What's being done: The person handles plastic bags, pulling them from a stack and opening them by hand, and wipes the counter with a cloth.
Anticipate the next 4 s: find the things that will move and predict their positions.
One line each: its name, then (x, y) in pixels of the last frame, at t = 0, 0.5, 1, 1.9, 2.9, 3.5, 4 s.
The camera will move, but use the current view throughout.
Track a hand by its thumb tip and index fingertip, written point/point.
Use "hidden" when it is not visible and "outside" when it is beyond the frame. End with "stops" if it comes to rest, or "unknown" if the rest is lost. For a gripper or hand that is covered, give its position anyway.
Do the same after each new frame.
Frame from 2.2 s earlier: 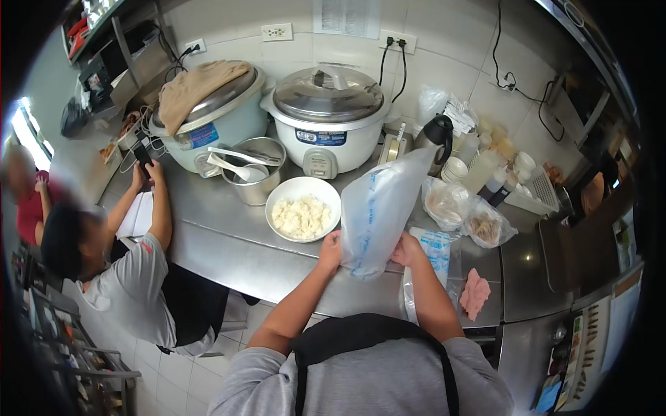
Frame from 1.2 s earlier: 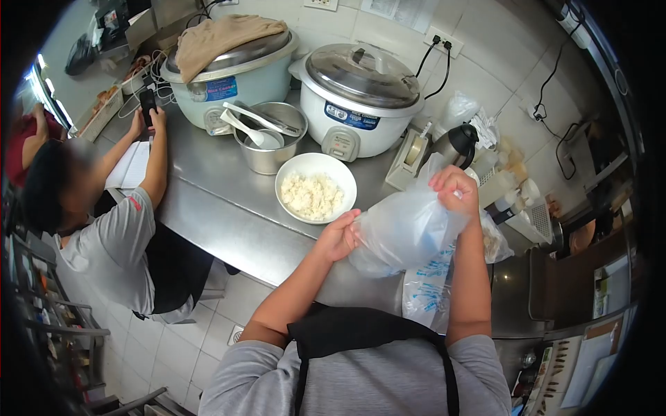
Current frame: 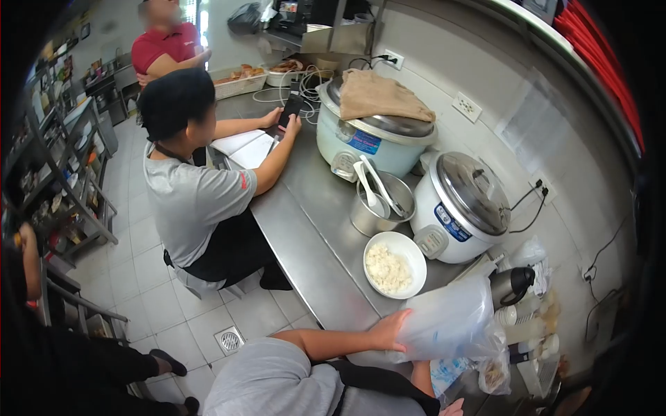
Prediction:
translucent plastic bags with blue print: (445, 320) (456, 307) stops
blue-printed pack of plastic bags: (450, 372) (450, 372) (450, 372) (443, 382) (451, 385) stops
pink cloth: (453, 409) (453, 409) outside stops
left hand: (405, 348)/(412, 310) (409, 326)/(412, 305) (410, 330)/(414, 305) (385, 357)/(397, 338) (417, 407)/(421, 404) (413, 406)/(416, 402) (413, 408)/(412, 403)
right hand: (414, 333)/(422, 328) (465, 374)/(477, 370) outside (410, 409)/(415, 410) (414, 411)/(436, 406) (417, 415)/(421, 414) (413, 414)/(420, 410)

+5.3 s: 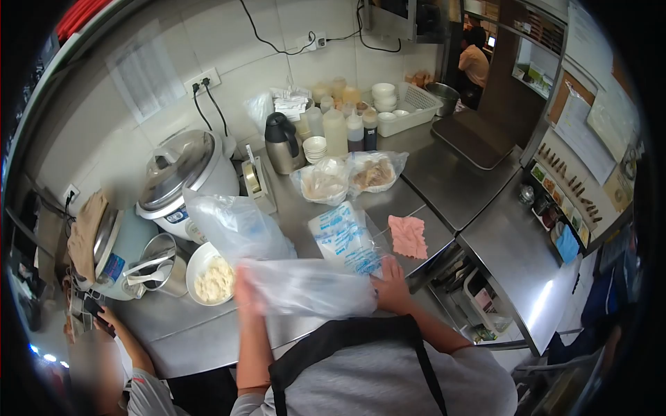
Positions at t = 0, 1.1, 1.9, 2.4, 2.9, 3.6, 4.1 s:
clear plastic bag: (307, 288) (244, 348) (253, 344) (170, 362) (189, 356) (204, 354) (226, 342)
left hand: (242, 272)/(251, 273) (202, 347)/(213, 342) (269, 353)/(269, 332) (149, 356)/(152, 345) (179, 350)/(185, 335) (240, 335)/(225, 339) (214, 328)/(219, 330)
right hand: (366, 297)/(373, 276) (247, 327)/(240, 322) (230, 323)/(226, 321) (240, 334)/(239, 328) (233, 340)/(224, 324) (243, 340)/(249, 333) (250, 319)/(252, 314)

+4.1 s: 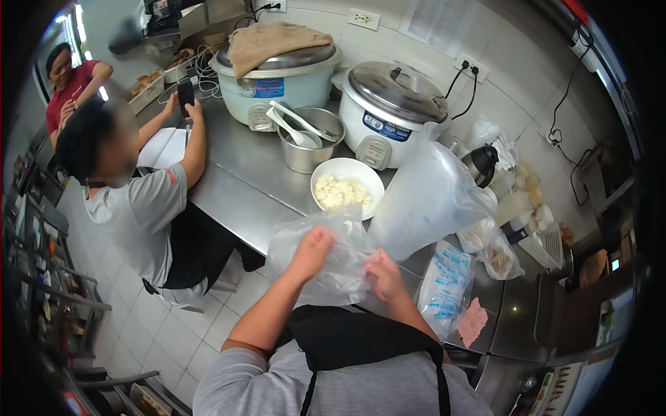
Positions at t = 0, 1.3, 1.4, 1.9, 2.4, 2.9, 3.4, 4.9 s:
clear plastic bag: (323, 255) (381, 245) (372, 260) (408, 133) (418, 212) (426, 210) (426, 212) (439, 229)
left hand: (330, 235)/(331, 241) (405, 247)/(414, 219) (396, 254)/(399, 237) (414, 128)/(423, 133) (386, 224)/(387, 227) (384, 243)/(387, 243) (383, 240)/(384, 242) (383, 248)/(382, 250)
right hand: (367, 262)/(371, 260) (400, 264)/(393, 261) (419, 267)/(409, 263) (469, 205)/(458, 196) (430, 228)/(425, 227) (428, 248)/(423, 243) (476, 214)/(475, 211) (462, 231)/(459, 216)

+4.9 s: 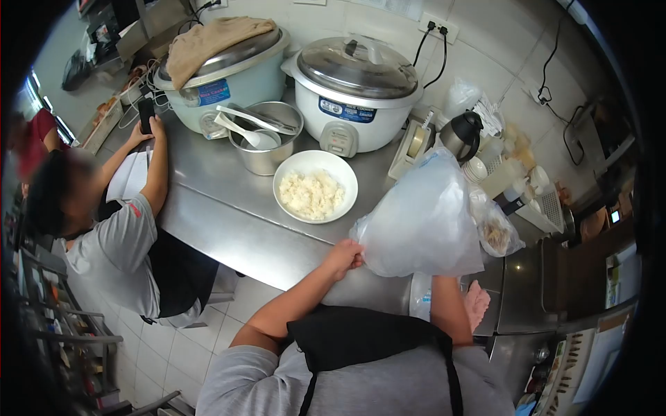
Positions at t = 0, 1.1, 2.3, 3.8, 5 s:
clear plastic bag: (421, 222) (419, 208) (416, 203) stops
clear plastic bag: hidden hidden hidden (262, 270) (215, 287)
blue-printed pack of plastic bags: (420, 293) (420, 293) (447, 270) (437, 271) (437, 271)
left hand: (363, 246)/(361, 249) (370, 251)/(367, 253) (432, 313)/(445, 302) (191, 269)/(161, 251) (257, 299)/(256, 298)
right hand: (449, 221)/(443, 202) (474, 302)/(481, 294) (426, 329)/(431, 324) (305, 281)/(311, 281) (258, 303)/(265, 298)

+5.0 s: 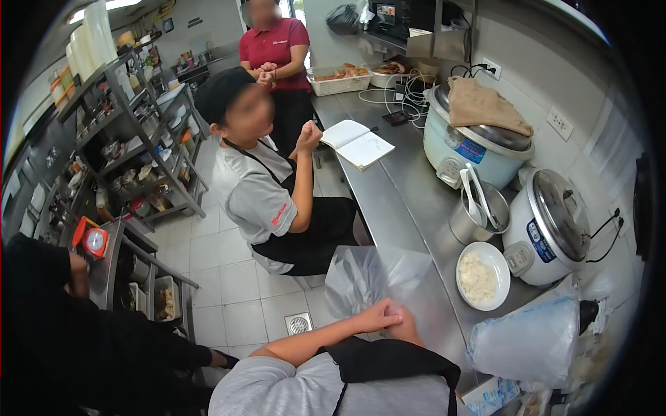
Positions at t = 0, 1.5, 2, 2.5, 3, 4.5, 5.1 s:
clear plastic bag: (373, 279) (388, 321) (410, 371) (435, 380) outside (572, 340) (531, 337)
left hand: (396, 313)/(391, 312) (219, 257)/(219, 244) (284, 321)/(308, 335) (418, 398)/(428, 382) outside/(427, 409) (546, 248)/(552, 267) (494, 328)/(494, 335)
right hand: (388, 315)/(395, 317) (407, 320)/(412, 319) (417, 357)/(421, 356) (434, 378)/(435, 379) outside (562, 383)/(560, 369) (511, 364)/(512, 359)

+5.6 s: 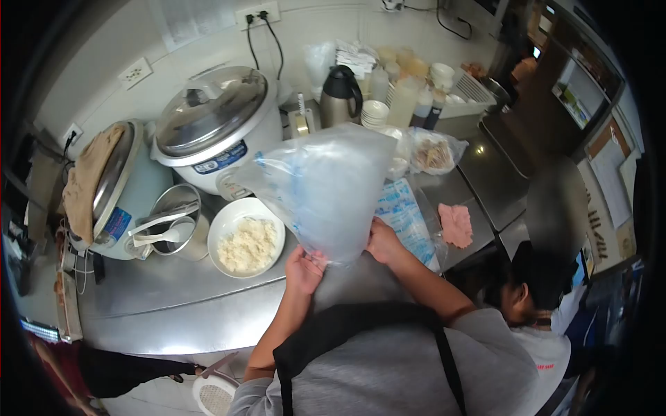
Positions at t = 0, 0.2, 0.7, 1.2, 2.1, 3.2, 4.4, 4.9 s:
clear plastic bag: hidden hidden hidden hidden hidden (317, 274) (281, 303) (229, 193)
blue-printed pack of plastic bags: (406, 220) (406, 220) (401, 230) (403, 228) (398, 220) (402, 257) stops
left hand: (301, 242)/(310, 238) (301, 240)/(306, 237) (336, 270)/(346, 273) (386, 279)/(390, 274) (400, 258)/(400, 236) (284, 261)/(297, 262) (280, 303)/(276, 296) (187, 175)/(213, 169)
right hand: (365, 217)/(356, 216) (374, 216)/(372, 212) (437, 274)/(433, 270) (417, 275)/(419, 273) (425, 266)/(427, 263) (384, 213)/(384, 206) (339, 253)/(343, 263) (383, 189)/(362, 186)

